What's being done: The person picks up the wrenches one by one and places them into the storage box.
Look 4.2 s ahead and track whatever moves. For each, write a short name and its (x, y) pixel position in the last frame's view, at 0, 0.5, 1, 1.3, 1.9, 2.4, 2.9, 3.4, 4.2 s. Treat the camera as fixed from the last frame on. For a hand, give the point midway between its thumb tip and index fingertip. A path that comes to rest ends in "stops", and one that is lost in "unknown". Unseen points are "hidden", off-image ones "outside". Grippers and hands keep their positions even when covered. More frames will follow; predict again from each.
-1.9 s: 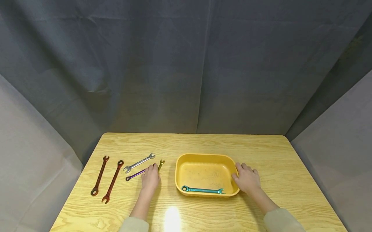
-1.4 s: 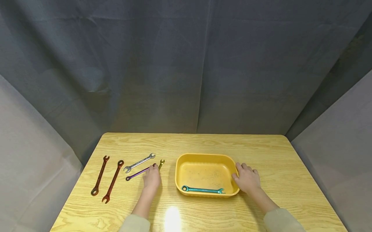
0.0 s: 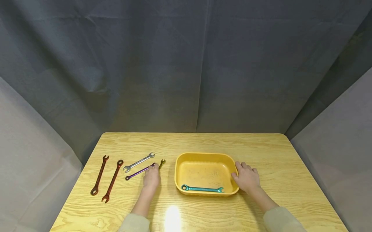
gold combination wrench: (156, 173) (156, 173) (157, 170) (159, 168) (164, 165) (170, 164) (177, 166) (183, 167) (191, 170)
left hand: (164, 168) (165, 169) (167, 166) (169, 165) (174, 161) (180, 161) (186, 163) (192, 166) (201, 169)

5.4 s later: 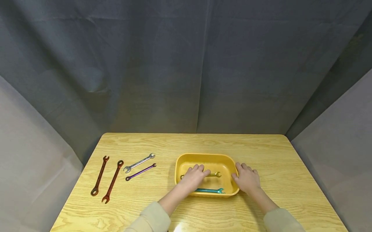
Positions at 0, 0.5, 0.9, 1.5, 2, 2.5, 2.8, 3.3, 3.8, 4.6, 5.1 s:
gold combination wrench: (201, 175) (203, 178) (205, 179) (206, 183) stops
left hand: (210, 173) (213, 176) (215, 177) (216, 183) (216, 185) (216, 185) (216, 185) (216, 185) (217, 181) (211, 172) (204, 167)

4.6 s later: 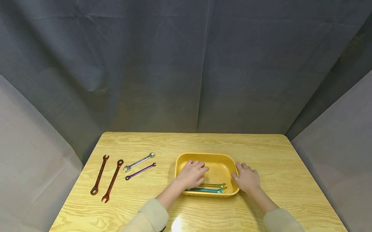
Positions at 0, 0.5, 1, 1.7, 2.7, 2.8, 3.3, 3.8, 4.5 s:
left hand: (211, 171) (204, 166) (192, 162) (176, 159) (160, 161) (159, 162) (155, 164) stops

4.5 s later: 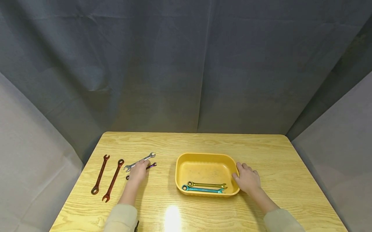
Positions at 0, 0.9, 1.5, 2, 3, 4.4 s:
purple combination wrench: (141, 171) (141, 171) (142, 170) (147, 165) (161, 160) (181, 162)
left hand: (156, 167) (155, 167) (157, 166) (162, 160) (174, 156) (194, 160)

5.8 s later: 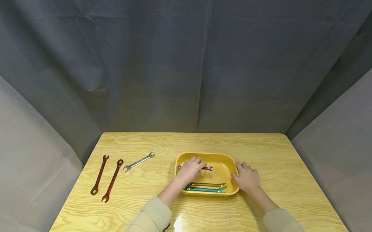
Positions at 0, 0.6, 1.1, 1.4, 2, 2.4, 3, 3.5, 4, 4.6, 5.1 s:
purple combination wrench: (195, 168) (195, 172) (195, 175) (195, 176) stops
left hand: (208, 167) (209, 171) (207, 174) (208, 176) (207, 177) (206, 178) (207, 178) (208, 178) (208, 177) (207, 169) (201, 166)

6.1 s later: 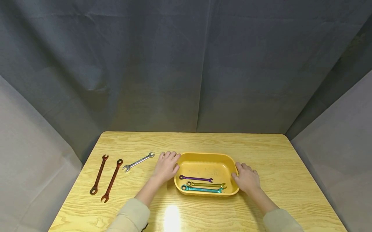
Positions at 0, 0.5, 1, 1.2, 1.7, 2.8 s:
left hand: (185, 158) (173, 157) (163, 155) (160, 155) (155, 156) (153, 157)

